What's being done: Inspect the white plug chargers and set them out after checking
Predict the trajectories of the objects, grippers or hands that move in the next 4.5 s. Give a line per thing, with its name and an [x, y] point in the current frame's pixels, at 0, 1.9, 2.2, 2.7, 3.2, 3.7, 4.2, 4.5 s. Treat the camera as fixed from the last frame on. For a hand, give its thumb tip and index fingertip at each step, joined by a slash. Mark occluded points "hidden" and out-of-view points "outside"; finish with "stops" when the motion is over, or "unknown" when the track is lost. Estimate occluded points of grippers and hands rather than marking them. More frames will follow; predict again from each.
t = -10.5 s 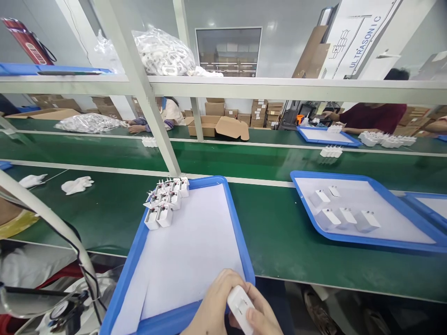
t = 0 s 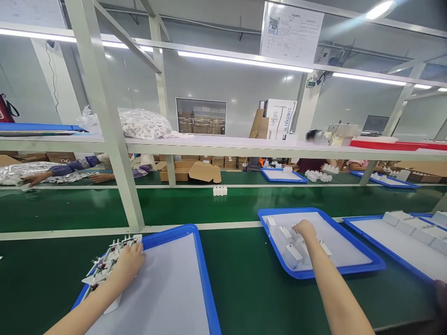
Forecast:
white plug charger: [137, 243] outside outside outside outside outside outside outside
left hand: [134, 261]/[141, 258] outside outside outside outside outside outside outside

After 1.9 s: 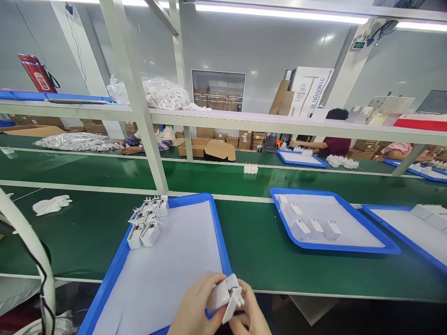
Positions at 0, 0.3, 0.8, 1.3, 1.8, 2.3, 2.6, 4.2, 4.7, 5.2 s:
white plug charger: [225, 295] [231, 300] [228, 326] outside outside outside outside [301, 213] [308, 214] [309, 213]
left hand: [218, 307]/[226, 282] [221, 304]/[229, 284] outside/[230, 315] outside outside outside outside unknown

